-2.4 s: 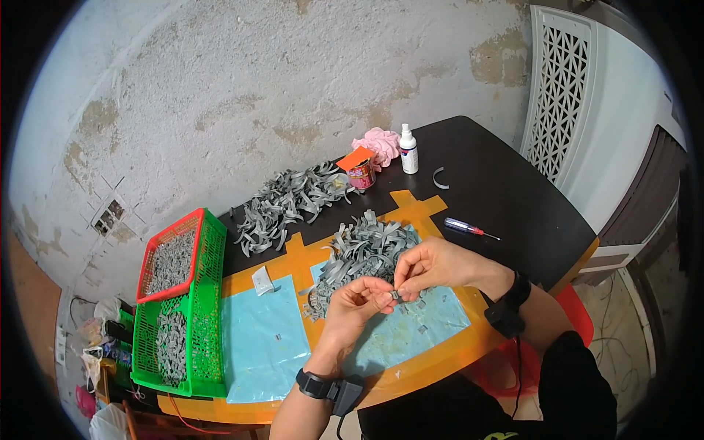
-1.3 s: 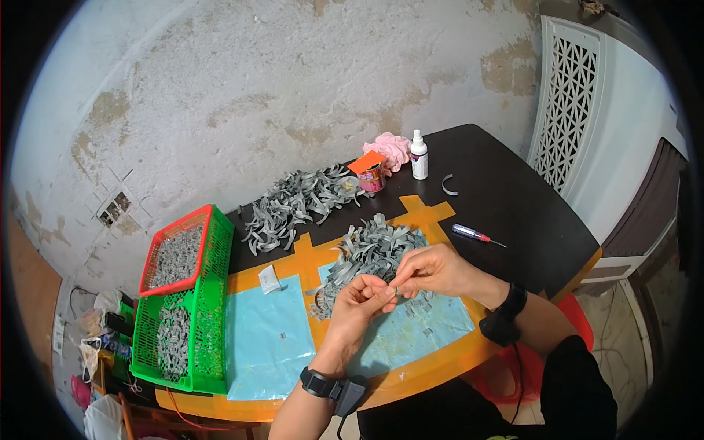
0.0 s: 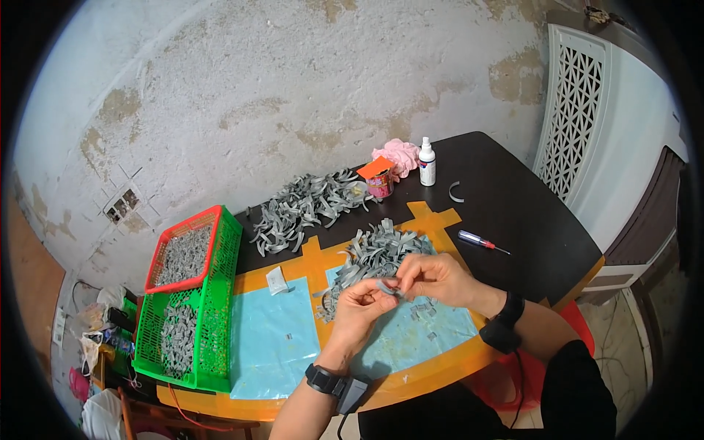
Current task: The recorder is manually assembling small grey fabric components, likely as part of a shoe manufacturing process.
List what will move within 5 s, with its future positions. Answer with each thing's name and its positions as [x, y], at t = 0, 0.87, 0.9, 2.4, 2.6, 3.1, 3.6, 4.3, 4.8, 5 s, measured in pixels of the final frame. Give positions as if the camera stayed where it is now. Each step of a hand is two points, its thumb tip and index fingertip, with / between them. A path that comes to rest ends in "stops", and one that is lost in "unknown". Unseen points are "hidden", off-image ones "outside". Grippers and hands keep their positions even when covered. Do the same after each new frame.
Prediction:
grey fabric strip: [387, 288] [395, 292] [395, 292] [396, 291] [397, 291] stops
left hand: [399, 299]/[395, 281] [403, 299]/[399, 282] [403, 300]/[399, 282] [402, 298]/[397, 279] [403, 299]/[400, 280] [404, 297]/[400, 287] stops
right hand: [409, 293]/[408, 291] [413, 291]/[411, 291] [413, 291]/[412, 291] [410, 289]/[407, 274] [411, 290]/[405, 270] [411, 290]/[403, 264] [411, 289]/[402, 248] stops

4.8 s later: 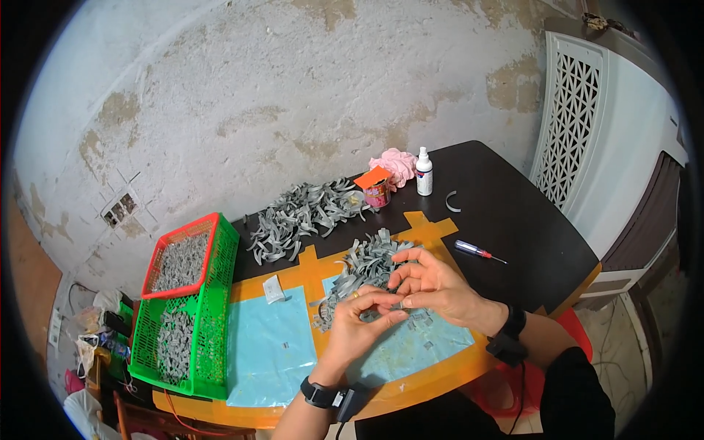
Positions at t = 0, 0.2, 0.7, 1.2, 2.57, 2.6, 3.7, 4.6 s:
right hand: [409, 300]/[397, 261] [408, 302]/[396, 261] [405, 295]/[399, 265] [405, 296]/[399, 271] [407, 293]/[400, 272] [407, 293]/[400, 272] [404, 301]/[402, 287] [408, 297]/[401, 279]

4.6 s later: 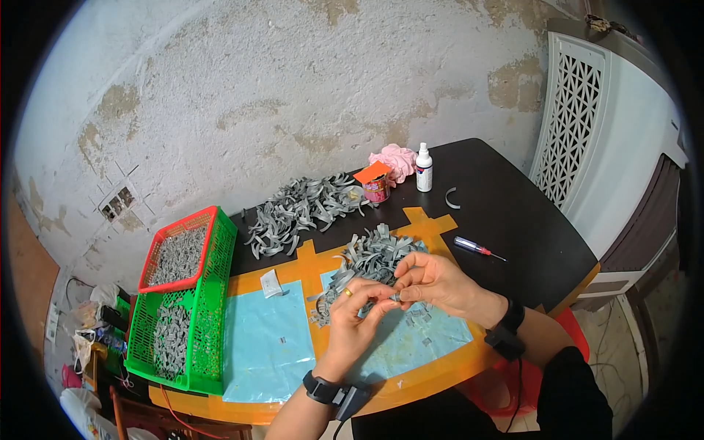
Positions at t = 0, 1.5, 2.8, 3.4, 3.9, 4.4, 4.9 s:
grey fabric strip: hidden hidden hidden hidden hidden [389, 292] [404, 275]
left hand: [394, 302]/[389, 293] [395, 301]/[388, 297] [392, 304]/[393, 300] [262, 287]/[259, 285] [298, 309]/[293, 295] [385, 291]/[383, 288] [384, 297]/[379, 291]
right hand: [407, 292]/[400, 274] [404, 295]/[399, 286] [402, 304]/[400, 296] [398, 299]/[397, 297] [398, 282]/[396, 280] [398, 297]/[399, 286] [400, 281]/[400, 275]

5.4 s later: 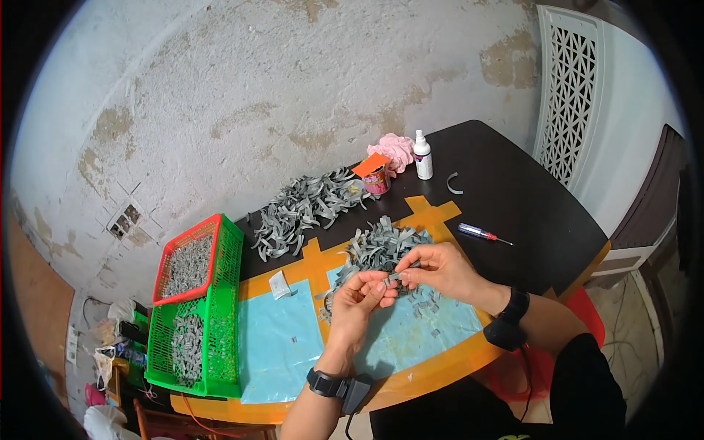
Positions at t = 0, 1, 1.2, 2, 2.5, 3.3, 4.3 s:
left hand: [383, 284]/[386, 275] [380, 284]/[383, 277] [384, 284]/[388, 276] [386, 291]/[390, 279] [389, 294]/[392, 282] [388, 292]/[392, 281] [398, 297]/[395, 283]

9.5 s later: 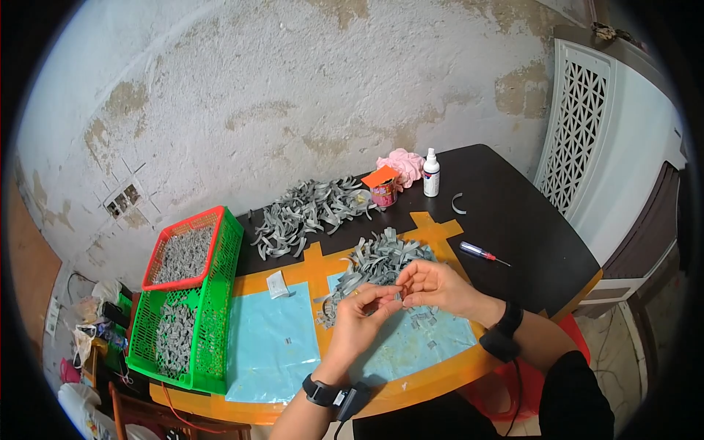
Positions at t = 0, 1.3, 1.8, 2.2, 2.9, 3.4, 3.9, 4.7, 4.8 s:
grey fabric strip: [398, 296] [401, 298] [402, 303] [405, 304] [405, 309] [403, 307] stops
left hand: [399, 304]/[400, 290] [400, 305]/[394, 288] [404, 312]/[400, 297] [406, 312]/[404, 298] [407, 317]/[407, 303] [406, 313]/[406, 300] [396, 302]/[398, 294] stops
right hand: [408, 302]/[402, 285] [410, 296]/[406, 290] [413, 301]/[408, 298] [415, 302]/[408, 296] [416, 307]/[407, 290] [411, 306]/[404, 288] [408, 302]/[405, 290] [417, 305]/[405, 299] [418, 306]/[407, 302]

